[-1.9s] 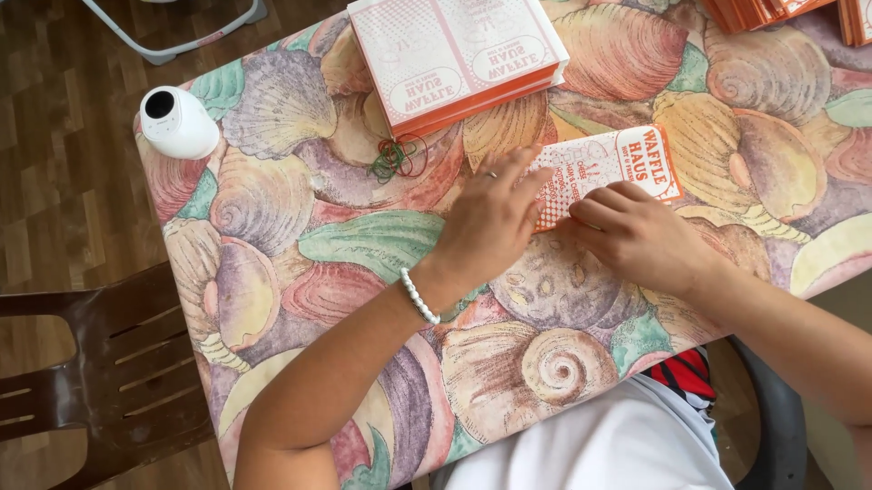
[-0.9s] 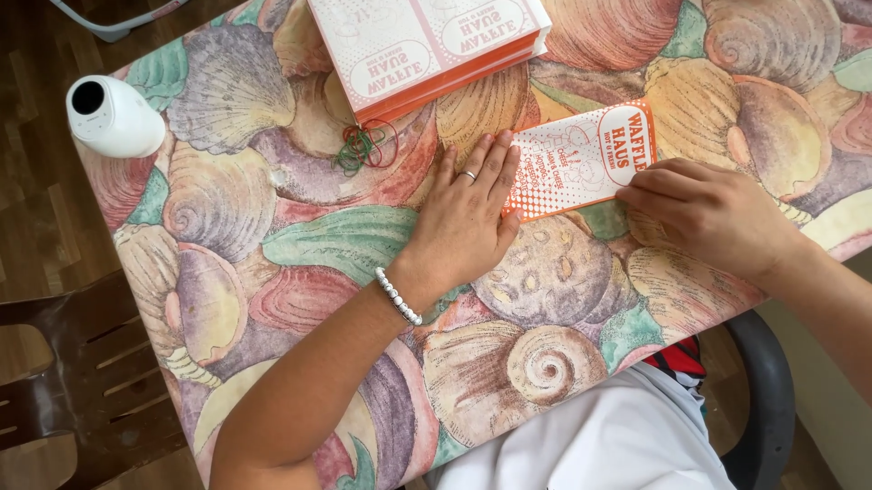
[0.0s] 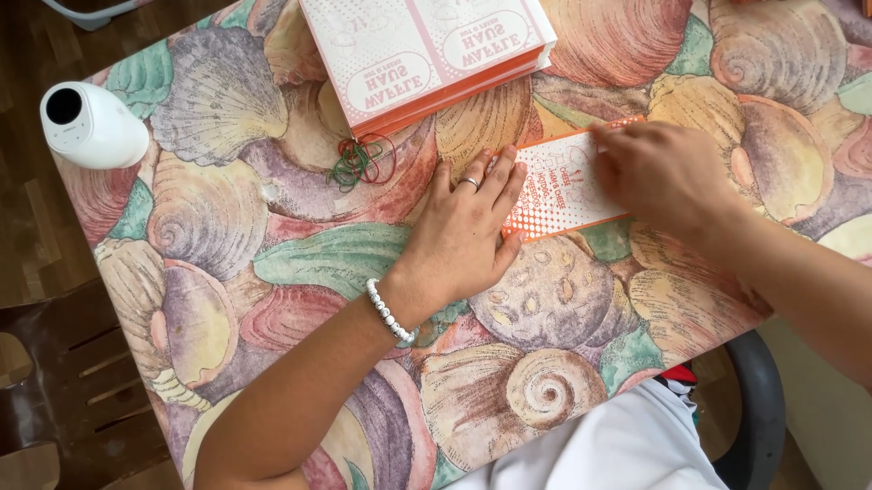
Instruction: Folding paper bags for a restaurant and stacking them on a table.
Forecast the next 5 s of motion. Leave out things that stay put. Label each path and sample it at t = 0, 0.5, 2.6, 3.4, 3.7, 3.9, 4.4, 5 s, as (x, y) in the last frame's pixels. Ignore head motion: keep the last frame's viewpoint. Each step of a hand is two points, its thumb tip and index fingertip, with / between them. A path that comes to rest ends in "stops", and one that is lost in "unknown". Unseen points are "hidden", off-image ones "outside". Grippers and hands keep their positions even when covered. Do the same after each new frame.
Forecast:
folded orange and white Waffle Haus paper bag: (572, 180) (571, 177) outside outside stops
Waffle Haus printed paper bag sheet: (422, 38) (422, 38) (422, 38) (422, 38) outside outside stops
left hand: (527, 232)/(521, 164) (527, 232)/(521, 163) (415, 122)/(378, 75) (374, 79)/(338, 43) (373, 83)/(298, 38) (385, 92)/(329, 59) (372, 88)/(367, 89) (371, 89)/(361, 88)
right hand: (593, 144)/(582, 129) (617, 233)/(607, 210) outside (396, 85)/(390, 76) (401, 74)/(399, 58) (404, 63)/(402, 54) (407, 46)/(399, 51) (396, 32)/(401, 43)

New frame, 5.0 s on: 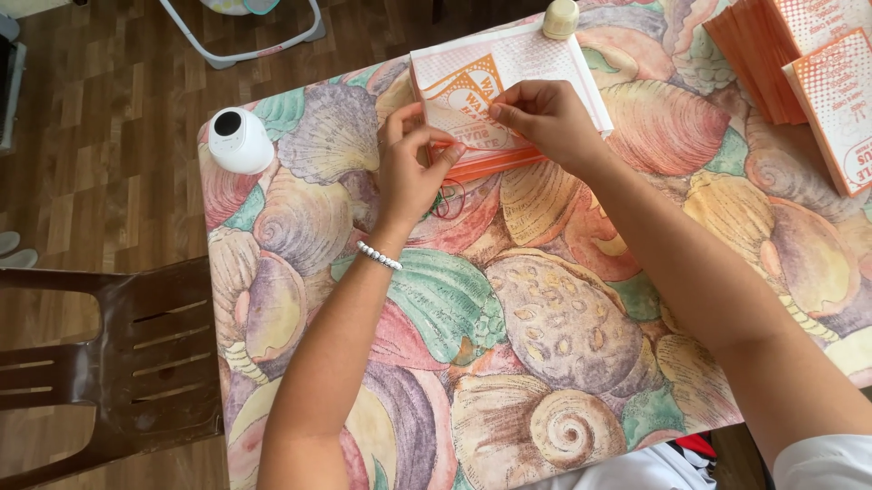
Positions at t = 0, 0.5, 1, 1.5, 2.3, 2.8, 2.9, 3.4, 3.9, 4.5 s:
Waffle Haus printed paper bag sheet: (507, 90) (509, 86) (507, 91) (494, 121) (512, 139) (502, 176) (514, 170) (572, 170) (591, 161) (589, 162)
left hand: (461, 146)/(453, 144) (458, 139)/(454, 121) (455, 152)/(416, 108) (415, 129)/(390, 113) (426, 137)/(424, 147) (421, 172)/(428, 174) (424, 176)/(428, 168) (467, 160)/(467, 163) (494, 163)/(500, 165) (495, 169)/(496, 194)
right hand: (490, 109)/(491, 117) (485, 145)/(481, 136) (495, 129)/(487, 79) (523, 101)/(536, 89) (562, 43)/(571, 8) (602, 141)/(626, 102) (599, 153)/(637, 121) (657, 154)/(660, 138) (660, 169)/(668, 140) (650, 172)/(650, 159)

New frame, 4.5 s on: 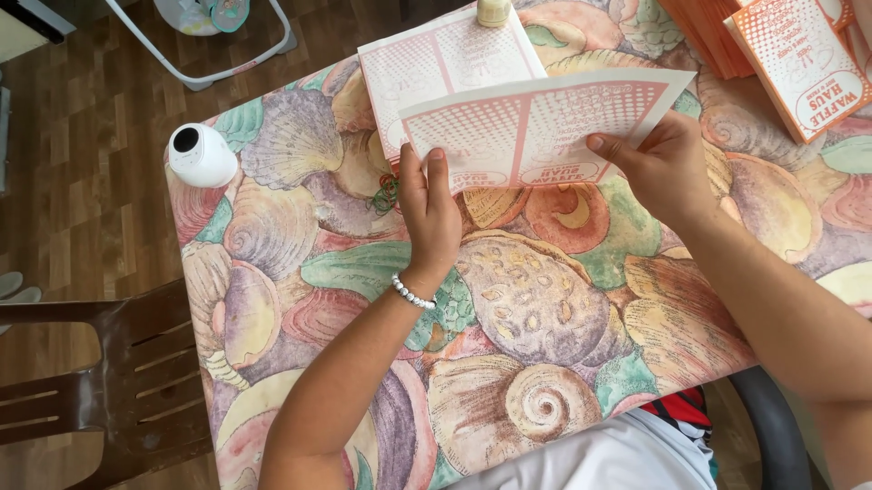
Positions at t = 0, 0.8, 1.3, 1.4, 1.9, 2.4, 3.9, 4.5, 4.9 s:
Waffle Haus printed paper bag sheet: (526, 136) (519, 147) (568, 276) (555, 277) (547, 268) stops
left hand: (433, 153)/(438, 178) (439, 159)/(448, 156) (441, 241)/(424, 203) (433, 214)/(431, 199) (464, 215)/(470, 209) (457, 213)/(464, 215) (476, 212)/(458, 221) (449, 214)/(434, 231) (477, 231)/(491, 213)
right hand: (590, 140)/(590, 127) (494, 107)/(511, 72) (543, 172)/(538, 181) (525, 190)/(521, 192) (519, 201)/(513, 200) (526, 200)/(524, 202) (539, 218)/(503, 212) (539, 216)/(492, 212) (538, 220)/(518, 212)

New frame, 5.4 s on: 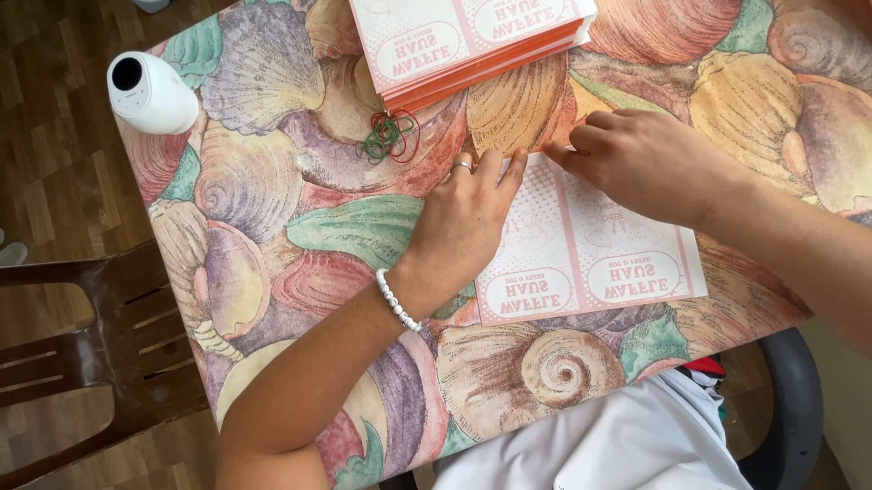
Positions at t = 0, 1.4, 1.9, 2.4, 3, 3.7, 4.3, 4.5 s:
Waffle Haus printed paper bag sheet: (575, 230) (574, 232) (573, 234) (573, 235) (570, 232) (577, 240) (624, 137) (624, 133)
left hand: (485, 189)/(520, 153) (547, 194)/(553, 162) (544, 176)/(578, 149) (552, 179)/(582, 148) (510, 180)/(529, 158) (588, 181)/(584, 170) (528, 153)/(526, 129) (528, 155)/(526, 139)
right hand: (592, 160)/(550, 148) (669, 150)/(612, 139) (657, 149)/(606, 142) (689, 158)/(646, 141) (649, 166)/(629, 147) (744, 92)/(723, 77) outside (711, 81)/outside

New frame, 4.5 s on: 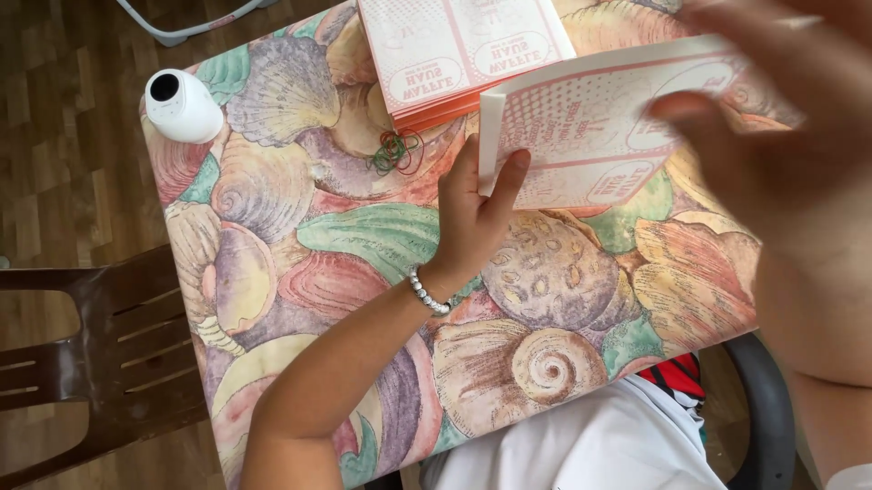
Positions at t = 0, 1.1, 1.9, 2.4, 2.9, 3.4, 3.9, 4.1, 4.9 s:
Waffle Haus printed paper bag sheet: (599, 143) (548, 259) stops
left hand: (522, 159)/(520, 149) (454, 228)/(460, 196) (463, 226)/(457, 191) (462, 226)/(460, 188) (461, 224)/(458, 189) (467, 224)/(492, 178) (474, 217)/(496, 184) (483, 214)/(506, 182) (481, 212)/(510, 183)
right hand: (660, 95)/(710, 10) (469, 178)/(464, 172) (468, 183)/(467, 178) (494, 195)/(499, 193) (496, 195)/(505, 199) (546, 186)/(531, 186) (575, 185)/(538, 180) (572, 183)/(530, 182) (611, 170)/(583, 166)

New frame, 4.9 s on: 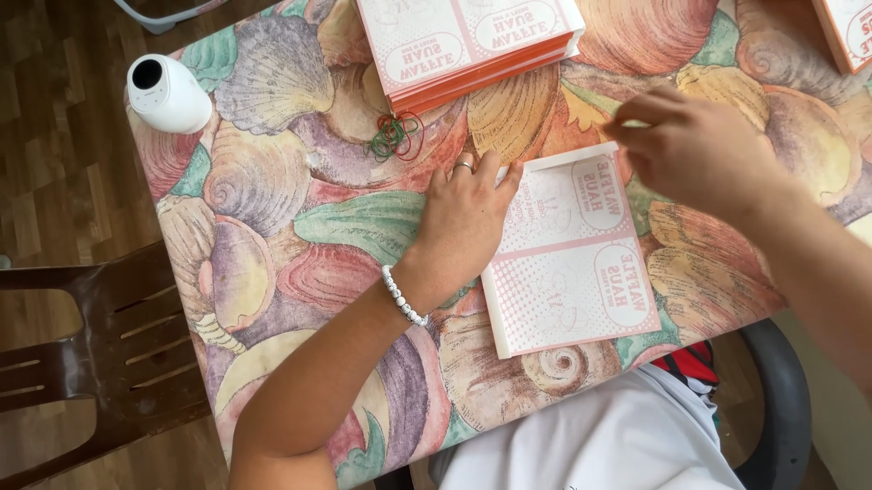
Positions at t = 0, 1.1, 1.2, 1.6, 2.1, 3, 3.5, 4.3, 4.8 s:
Waffle Haus printed paper bag sheet: (563, 246) (578, 95) (583, 81) (573, 92) (574, 120) (581, 113) (580, 129) (520, 157) (541, 148)
left hand: (487, 197)/(516, 165) (505, 85)/(487, 65) (508, 99)/(507, 79) (492, 111)/(493, 98) (477, 77)/(483, 71) (548, 109)/(532, 73) (535, 97)/(527, 74) (524, 87)/(519, 76) (505, 87)/(493, 73)
right hand: (624, 149)/(594, 145) (619, 82)/(621, 52) (628, 65)/(633, 42) (621, 94)/(623, 74) (638, 98)/(624, 85) (561, 116)/(589, 79) (550, 121)/(573, 94) (575, 195)/(578, 164) (625, 137)/(632, 56)

